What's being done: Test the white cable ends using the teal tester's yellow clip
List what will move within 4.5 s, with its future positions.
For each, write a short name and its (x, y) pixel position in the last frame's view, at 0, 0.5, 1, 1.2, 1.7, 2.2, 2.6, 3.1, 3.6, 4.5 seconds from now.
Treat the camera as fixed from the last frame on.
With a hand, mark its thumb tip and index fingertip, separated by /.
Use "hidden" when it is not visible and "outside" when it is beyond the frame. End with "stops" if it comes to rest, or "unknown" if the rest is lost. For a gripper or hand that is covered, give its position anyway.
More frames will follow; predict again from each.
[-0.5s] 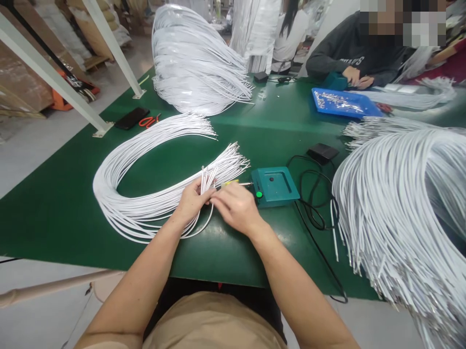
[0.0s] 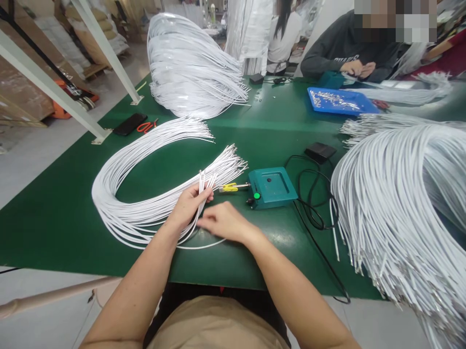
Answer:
left hand: (213, 189)/(215, 189) (219, 195)/(215, 193) (217, 194)/(212, 193) (219, 197)/(215, 196) (215, 193)/(208, 193) (213, 194)/(208, 194) (215, 194)/(211, 193) (217, 195)/(220, 183) (220, 192)/(219, 182) (218, 196)/(218, 196)
right hand: (198, 220)/(210, 228) (219, 187)/(220, 192) (222, 185)/(220, 189) (223, 183)/(220, 194) (221, 183)/(218, 190) (218, 189)/(219, 192) (225, 181)/(220, 185) (221, 189)/(218, 194) (236, 185)/(235, 188) (248, 178)/(251, 164)

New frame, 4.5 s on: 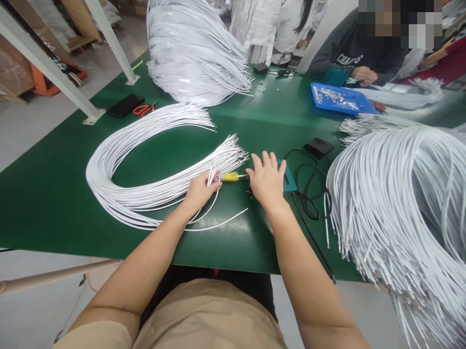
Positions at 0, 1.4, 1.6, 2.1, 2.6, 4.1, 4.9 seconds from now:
bunch of white cables: (211, 180) (203, 180) (200, 178) (204, 181) (201, 179) (207, 180) (212, 181)
left hand: (219, 185)/(219, 185) (218, 178)/(208, 181) (217, 178)/(206, 180) (218, 183)/(209, 182) (215, 179)/(213, 165) (221, 179)/(220, 170) (220, 184)/(218, 186)
right hand: (250, 168)/(253, 154) (217, 172)/(218, 177) (218, 172)/(221, 178) (221, 167)/(223, 180) (216, 173)/(216, 175) (237, 174)/(235, 174) (235, 180)/(236, 179)

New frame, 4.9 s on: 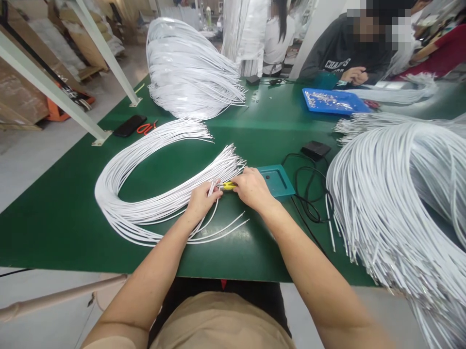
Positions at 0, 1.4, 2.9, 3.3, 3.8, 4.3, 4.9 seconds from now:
bunch of white cables: (212, 190) (204, 197) (206, 195) (203, 193) (205, 195) (203, 194) (207, 193)
yellow test clip: (229, 186) (237, 182) (237, 182) (237, 182) (237, 182) hidden hidden
left hand: (220, 193)/(219, 195) (216, 192)/(217, 190) (221, 195)/(208, 196) (217, 192)/(211, 188) (218, 194)/(219, 184) (214, 191)/(215, 180) (215, 192)/(217, 183)
right hand: (235, 188)/(235, 186) (200, 232)/(202, 232) (223, 181)/(219, 190) (219, 184)/(217, 186) (220, 188)/(219, 191) (218, 188)/(216, 183) (219, 188)/(216, 193)

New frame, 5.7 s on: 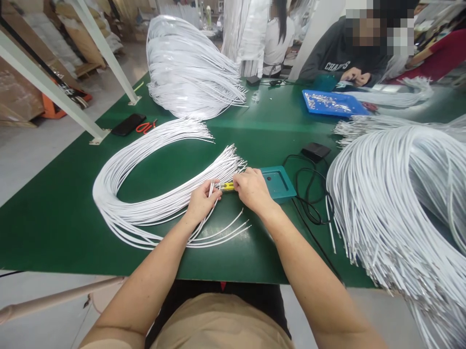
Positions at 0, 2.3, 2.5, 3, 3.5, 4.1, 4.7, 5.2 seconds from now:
bunch of white cables: (211, 192) (208, 216) (210, 212) (205, 204) stops
right hand: (240, 184)/(237, 188) (218, 194)/(217, 194) (218, 191)/(218, 194) (220, 184)/(220, 191) (222, 181)/(226, 200) (218, 186)/(216, 188) (220, 180)/(218, 192) (217, 188)/(217, 192)

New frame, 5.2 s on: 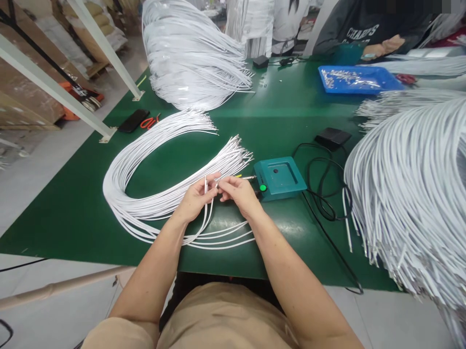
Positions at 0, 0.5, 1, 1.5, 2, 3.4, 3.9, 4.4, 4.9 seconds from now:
left hand: (219, 189)/(220, 176) (216, 190)/(219, 178) (216, 188)/(216, 173) (218, 188)/(220, 173) (217, 187)/(218, 178) (224, 187)/(223, 177) (220, 187)/(219, 177) (217, 187)/(218, 185) (221, 196)/(223, 183)
right hand: (218, 183)/(219, 187) (215, 185)/(214, 187) (224, 178)/(216, 175) (219, 182)/(217, 185) (219, 183)/(216, 188) (241, 177)/(238, 172) (238, 179)/(239, 169) (206, 218)/(206, 220) (225, 192)/(223, 198)

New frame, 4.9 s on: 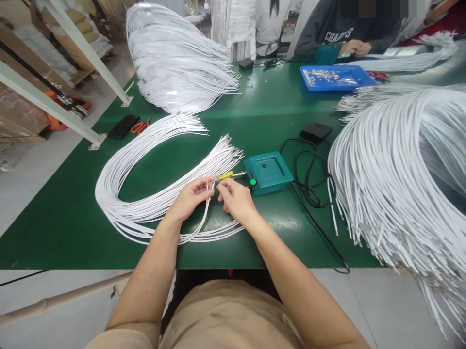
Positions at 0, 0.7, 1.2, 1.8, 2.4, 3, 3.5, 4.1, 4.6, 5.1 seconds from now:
left hand: (214, 191)/(216, 179) (217, 191)/(214, 177) (219, 195)/(217, 176) (217, 191)/(220, 180) (220, 183)/(218, 172) stops
right hand: (218, 188)/(217, 194) (218, 183)/(218, 186) (219, 179)/(220, 190) (220, 183)/(218, 190) (232, 176)/(232, 175) (233, 175)/(232, 179) (212, 174)/(214, 174) (219, 173)/(220, 176) (219, 176)/(217, 179) (229, 174)/(228, 174)

